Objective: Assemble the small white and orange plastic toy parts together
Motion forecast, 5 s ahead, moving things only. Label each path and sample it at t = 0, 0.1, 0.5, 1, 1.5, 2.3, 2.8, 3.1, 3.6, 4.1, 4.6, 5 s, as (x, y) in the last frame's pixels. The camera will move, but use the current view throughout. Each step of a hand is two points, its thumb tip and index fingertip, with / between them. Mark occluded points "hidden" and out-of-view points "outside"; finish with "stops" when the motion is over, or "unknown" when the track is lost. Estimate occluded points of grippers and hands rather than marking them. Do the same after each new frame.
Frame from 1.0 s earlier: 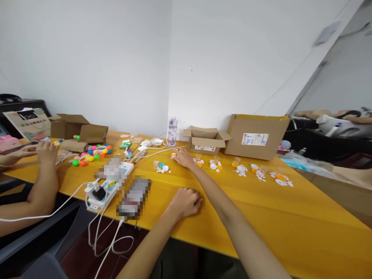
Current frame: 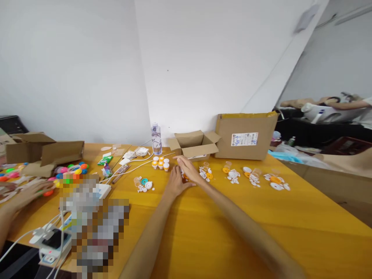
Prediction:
orange plastic disc: (185, 177) (186, 176) (188, 174) (189, 176) (184, 196) (181, 205) (182, 204) (182, 204) (187, 201) (189, 202) (196, 209) (196, 210)
clear plastic cup: hidden hidden hidden hidden hidden (182, 192) (199, 191) hidden hidden hidden (200, 191) (200, 191)
left hand: (194, 184)/(182, 164) (195, 183)/(182, 161) (197, 180)/(191, 163) (194, 179)/(194, 173) (194, 199)/(193, 192) (182, 208)/(180, 190) (177, 209)/(180, 198) (174, 207)/(178, 206) (172, 208)/(177, 205) (173, 207)/(174, 209) (179, 204)/(177, 208) (178, 197)/(178, 201)
right hand: (177, 158)/(171, 159) (180, 159)/(173, 162) (177, 152)/(174, 164) (191, 159)/(184, 168) (193, 186)/(188, 184) (180, 197)/(178, 191) (198, 193)/(197, 189) (189, 202)/(185, 196) (187, 204)/(183, 201) (190, 203)/(186, 202) (198, 212)/(191, 205) (198, 214)/(192, 209)

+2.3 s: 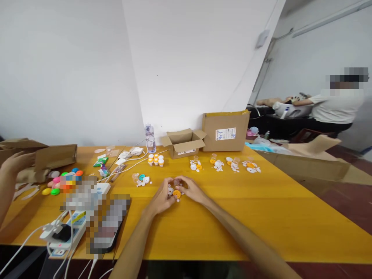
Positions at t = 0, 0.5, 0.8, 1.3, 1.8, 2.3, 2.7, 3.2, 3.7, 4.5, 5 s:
orange plastic disc: (177, 194) (177, 193) (177, 193) (181, 190) (183, 190) (189, 195) (189, 196) (194, 198) (194, 199) (196, 200) (198, 198)
clear plastic cup: (177, 183) (191, 180) hidden hidden hidden (192, 180) stops
left hand: (177, 196)/(175, 182) (173, 198)/(176, 188) (171, 196)/(174, 195) (169, 198)/(173, 195) (170, 197)/(170, 198) (175, 193)/(174, 198) (174, 187)/(173, 192) (173, 188)/(176, 191) (172, 189)/(175, 191) (185, 197)/(190, 201) (170, 190)/(172, 187)
right hand: (175, 187)/(173, 183) (190, 183)/(189, 180) (183, 191)/(179, 186) (182, 193)/(178, 191) (184, 191)/(181, 192) (191, 198)/(185, 193) (191, 199)/(186, 196) (196, 202)/(191, 198) (195, 203)/(194, 203) (198, 203)/(198, 207) (198, 201)/(194, 200)

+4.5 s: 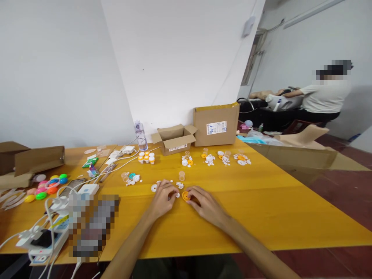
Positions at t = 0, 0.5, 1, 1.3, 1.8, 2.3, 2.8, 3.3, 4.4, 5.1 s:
orange plastic disc: (186, 196) (188, 194) (187, 192) (186, 192) (190, 191) (188, 189) hidden hidden hidden hidden
white round toy base: (154, 188) (155, 188) (159, 190) (174, 200) (176, 203) stops
left hand: (175, 193)/(180, 197) (160, 188)/(162, 185) (160, 192)/(161, 191) (174, 203)/(176, 199) (176, 207)/(178, 204) (177, 209)/(179, 205) (169, 200)/(173, 196) (160, 192)/(165, 187) (160, 193)/(163, 196) (163, 194)/(165, 199)
right hand: (188, 199)/(187, 202) (188, 197)/(184, 196) (178, 200)/(176, 202) (182, 204)/(179, 203) (189, 201)/(184, 200) (188, 198)/(183, 198) (184, 190)/(177, 189) (184, 190)/(179, 192) (179, 188)/(174, 188) (181, 190)/(176, 194)

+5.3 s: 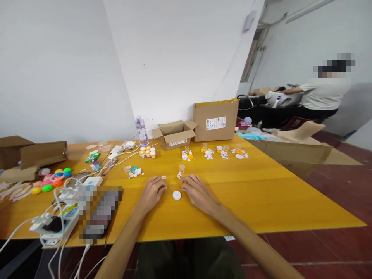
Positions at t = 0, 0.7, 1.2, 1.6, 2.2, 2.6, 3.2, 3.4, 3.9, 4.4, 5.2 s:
left hand: (164, 187)/(166, 191) (166, 186)/(169, 189) (166, 190)/(172, 189) (166, 192)/(175, 186) (163, 187)/(166, 190) (165, 187)/(166, 192) (167, 190)/(169, 193) (169, 191)/(171, 193) (170, 191)/(173, 193) (178, 199)/(177, 196) (178, 200)/(178, 197)
right hand: (184, 187)/(180, 191) (186, 192)/(185, 196) (188, 185)/(182, 187) (186, 191)/(181, 191) (185, 191)/(182, 196) (185, 190)/(183, 196) (182, 192)/(179, 198) stops

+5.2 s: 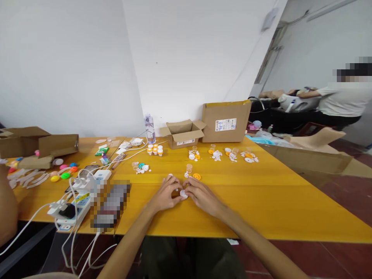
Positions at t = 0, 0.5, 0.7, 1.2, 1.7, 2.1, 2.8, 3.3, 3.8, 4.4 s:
left hand: (185, 198)/(184, 195) (184, 197)/(185, 195) (184, 197)/(185, 195) (183, 197)/(185, 195) (179, 198)/(183, 192) (170, 187)/(175, 186) (176, 191)/(177, 194) (180, 193)/(178, 196) stops
right hand: (187, 191)/(183, 197) (187, 191)/(184, 197) (187, 191)/(183, 197) (187, 190)/(184, 195) (188, 187)/(185, 192) (186, 197)/(184, 194) stops

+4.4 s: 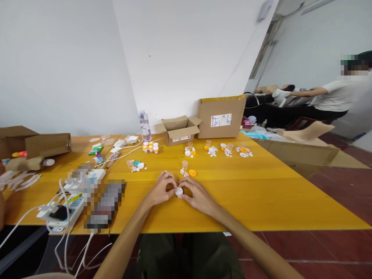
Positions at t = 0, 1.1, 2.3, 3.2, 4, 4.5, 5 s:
left hand: (176, 190)/(176, 192) (176, 189)/(178, 192) (178, 187)/(179, 193) (178, 187)/(179, 193) (175, 187)/(177, 191) (180, 199)/(176, 189) (174, 193)/(175, 189)
right hand: (179, 194)/(178, 192) (179, 195)/(178, 192) (178, 197)/(178, 192) (178, 201)/(175, 189) (182, 189)/(177, 187) (178, 184)/(171, 186) (179, 181)/(173, 184)

